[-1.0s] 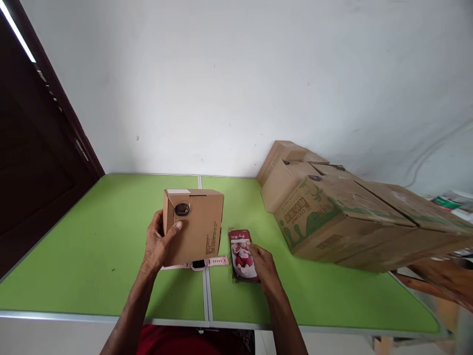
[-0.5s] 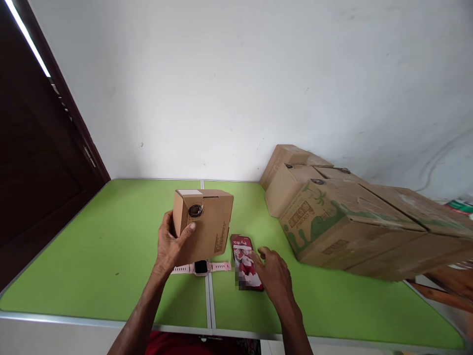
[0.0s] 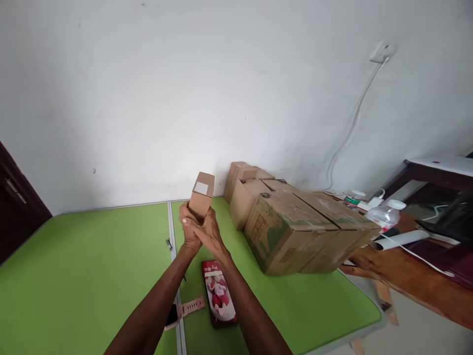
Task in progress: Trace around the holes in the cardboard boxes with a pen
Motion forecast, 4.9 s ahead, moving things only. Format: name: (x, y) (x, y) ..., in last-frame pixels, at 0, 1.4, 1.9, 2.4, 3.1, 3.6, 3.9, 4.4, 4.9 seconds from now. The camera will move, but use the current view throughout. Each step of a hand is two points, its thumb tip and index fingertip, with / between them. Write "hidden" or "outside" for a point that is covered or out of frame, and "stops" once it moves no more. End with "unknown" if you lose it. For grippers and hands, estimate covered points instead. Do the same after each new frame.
small plain cardboard box with white label: (202, 195) (230, 190) stops
green-printed coconut cardboard box: (285, 233) (285, 233) (287, 228) (270, 231) (250, 227) (228, 220) (206, 238) (155, 256) (177, 234)
left hand: (203, 207)/(199, 201) (235, 220)/(223, 208) (291, 250)/(259, 216) unknown
right hand: (184, 217)/(200, 202) (315, 262)/(312, 259) (352, 255)/(332, 252) (319, 248)/(301, 248) (265, 243)/(265, 229) (269, 236)/(246, 231) (255, 243)/(227, 235) (214, 257)/(196, 232) (233, 234)/(218, 225)

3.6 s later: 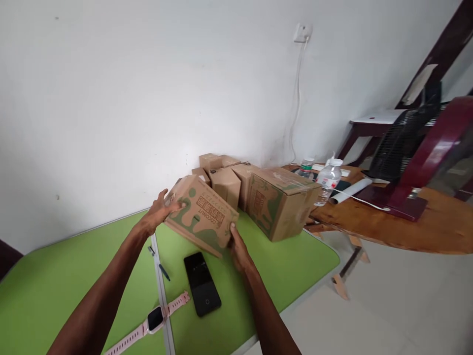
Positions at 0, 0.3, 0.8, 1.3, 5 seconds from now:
green-printed coconut cardboard box: (201, 215) (178, 238) (127, 270) (146, 242) (71, 275)
left hand: (185, 205)/(170, 190) (124, 243)/(132, 220) (16, 306)/(70, 285) (29, 299)/(80, 254) (65, 307)/(88, 302)
right hand: (234, 221)/(219, 221) (216, 232)/(197, 230) (174, 255)/(162, 236) (189, 228)/(180, 224) (46, 288)/(72, 223)

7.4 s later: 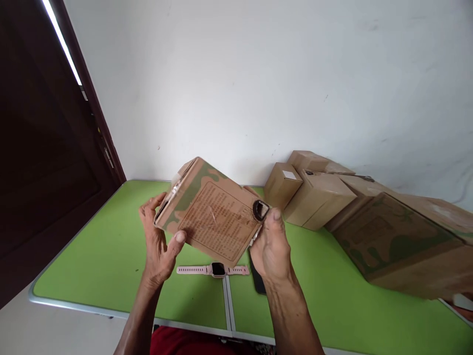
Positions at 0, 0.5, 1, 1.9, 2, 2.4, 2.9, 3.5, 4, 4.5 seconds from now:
green-printed coconut cardboard box: (211, 212) (203, 222) (201, 230) (214, 241) (211, 241) (209, 235) (214, 244) (202, 246) (205, 234) (209, 228)
left hand: (182, 231)/(167, 199) (194, 234)/(175, 218) (185, 235)/(172, 227) (207, 220)/(195, 206) (205, 220)/(195, 207) (198, 223)/(198, 212) (224, 250)/(210, 200) (193, 214)/(192, 197) (194, 218)/(194, 197) (199, 205)/(197, 191)
right hand: (275, 205)/(244, 187) (205, 213)/(212, 173) (201, 210)/(198, 188) (219, 216)/(226, 214) (216, 218)/(225, 215) (210, 224)/(223, 215) (223, 219)/(225, 217) (205, 212)/(212, 210) (206, 213)/(216, 206) (212, 199)/(218, 199)

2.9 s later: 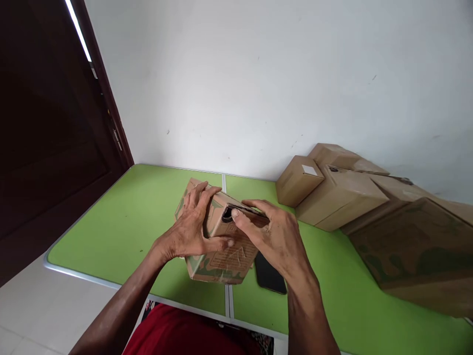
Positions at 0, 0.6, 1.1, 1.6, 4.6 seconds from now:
green-printed coconut cardboard box: (220, 235) (207, 236) (211, 224) (217, 219) (226, 221)
left hand: (230, 242)/(220, 189) (200, 202)/(200, 184) (202, 206)/(202, 185) (207, 193)/(206, 179) (214, 200)/(206, 185)
right hand: (234, 211)/(235, 208) (215, 202)/(221, 199) (215, 203)/(225, 196) (223, 188)/(228, 189) (373, 255)/(361, 251)

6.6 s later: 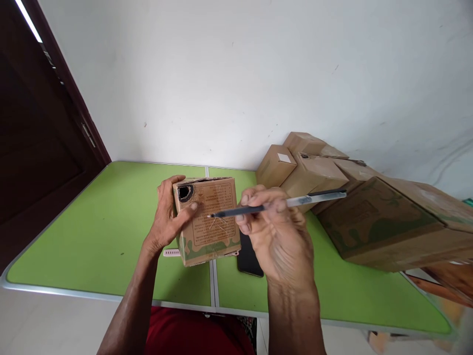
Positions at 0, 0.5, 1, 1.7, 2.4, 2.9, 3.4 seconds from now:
black and clear pen: (279, 204) (242, 201) (240, 200) (252, 196) (276, 199) hidden hidden
left hand: (196, 202)/(187, 183) (203, 215)/(187, 177) (202, 211)/(186, 176) (203, 210)/(187, 176) (200, 211)/(185, 178) (196, 207)/(184, 176) unknown
right hand: (269, 197)/(255, 209) (213, 197)/(211, 195) (208, 198)/(206, 199) (225, 188)/(223, 198) (249, 186)/(246, 184) (224, 218)/(231, 223) (230, 226)/(235, 229)

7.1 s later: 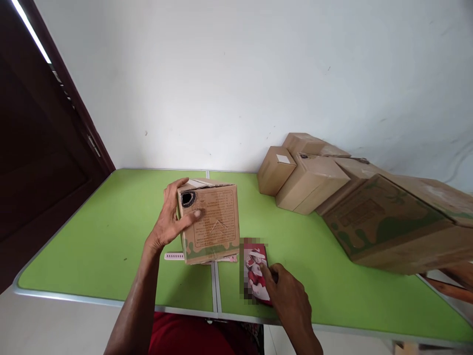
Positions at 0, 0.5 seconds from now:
green-printed coconut cardboard box: (209, 222) (206, 212)
left hand: (200, 211)/(189, 182) (190, 190)/(183, 177)
right hand: (263, 263)/(269, 279) (195, 249)/(239, 215)

